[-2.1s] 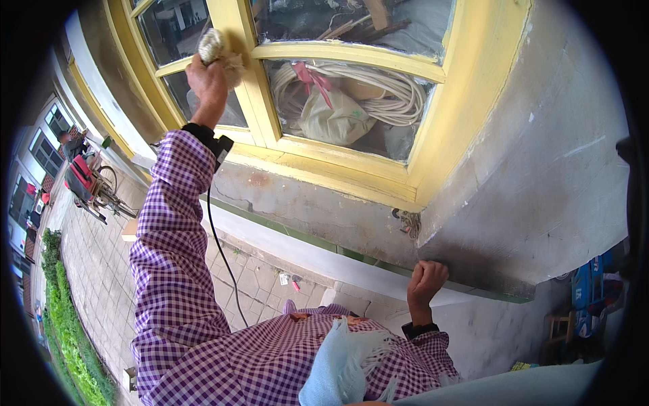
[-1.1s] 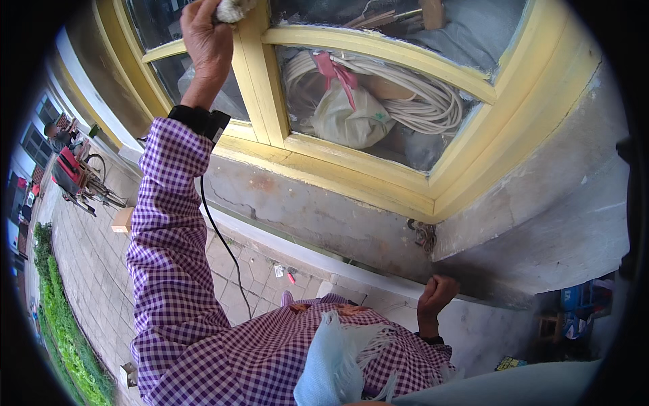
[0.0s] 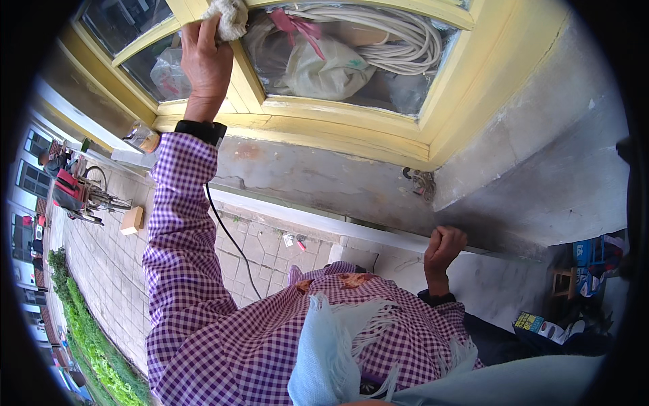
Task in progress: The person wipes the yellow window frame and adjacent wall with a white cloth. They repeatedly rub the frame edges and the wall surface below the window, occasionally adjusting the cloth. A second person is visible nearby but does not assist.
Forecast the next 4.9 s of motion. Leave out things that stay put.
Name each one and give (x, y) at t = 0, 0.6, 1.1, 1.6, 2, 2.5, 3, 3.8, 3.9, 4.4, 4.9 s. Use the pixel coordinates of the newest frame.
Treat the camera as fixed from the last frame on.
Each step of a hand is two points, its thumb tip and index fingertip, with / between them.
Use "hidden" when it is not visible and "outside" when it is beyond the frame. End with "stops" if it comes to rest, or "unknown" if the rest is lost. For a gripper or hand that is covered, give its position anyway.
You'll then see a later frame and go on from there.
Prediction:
white cloth: (229, 17) (268, 98) (372, 110) (271, 73) (246, 34) (341, 30) (437, 41) outside outside (276, 79) (369, 221)
left hand: (219, 35)/(223, 15) (266, 111)/(266, 105) (364, 127)/(368, 122) (271, 72)/(263, 65) (242, 24)/(230, 24) (343, 22)/(333, 14) (405, 61)/(428, 39) (247, 3)/outside (227, 9)/outside (263, 84)/(265, 59) (358, 220)/(361, 196)
right hand: (435, 230)/(438, 228) (432, 229)/(434, 227) (430, 227)/(433, 225) (431, 227)/(433, 225) (431, 228)/(433, 227) (429, 229)/(432, 227) (428, 227)/(431, 226) (430, 228)/(433, 227) (430, 229)/(434, 227) (431, 225)/(434, 225) (403, 243)/(415, 215)

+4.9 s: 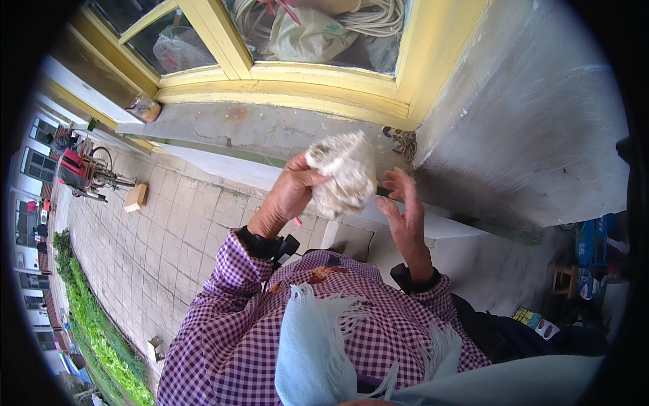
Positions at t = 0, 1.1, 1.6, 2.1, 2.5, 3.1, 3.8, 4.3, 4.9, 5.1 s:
white cloth: (342, 174) (323, 163) (334, 121) (333, 128) (330, 130) outside hidden (202, 36) hidden outside
left hand: (330, 171)/(335, 149) (108, 165)/(127, 128) (48, 93)/(57, 71) (200, 118)/(200, 112) (202, 118)/(198, 111) (214, 115)/(207, 105) (215, 115)/(208, 105) stops
right hand: (379, 199)/(394, 173) (331, 170)/(332, 151) (335, 122)/(348, 113) (339, 134)/(346, 128) (335, 133)/(340, 125) outside unknown

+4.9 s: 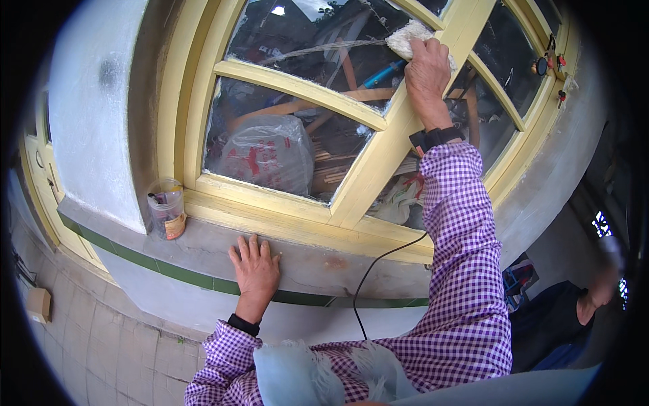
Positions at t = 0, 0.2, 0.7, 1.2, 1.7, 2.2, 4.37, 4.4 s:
white cloth: (410, 40) (385, 80) (292, 67) (259, 16) outside outside (260, 31) (258, 29)
right hand: (417, 55)/(413, 47) (395, 95)/(387, 86) (304, 83)/(297, 72) (260, 25)/(260, 23) outside outside (263, 52)/(246, 41) (272, 35)/(254, 24)

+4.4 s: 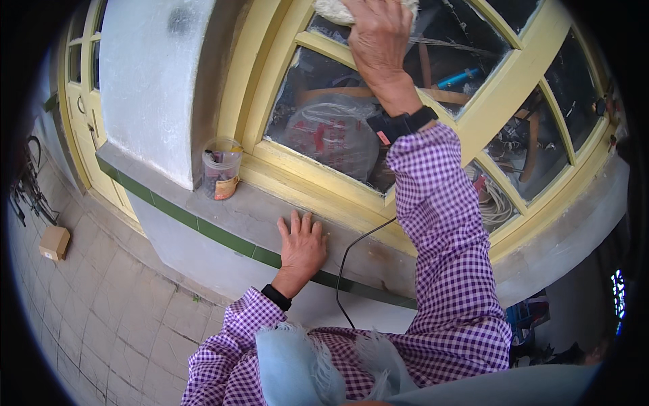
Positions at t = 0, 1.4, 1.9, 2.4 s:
white cloth: (347, 9) outside outside (358, 45)
right hand: (360, 18)/(343, 4) (438, 2)/outside outside (366, 58)/(360, 53)

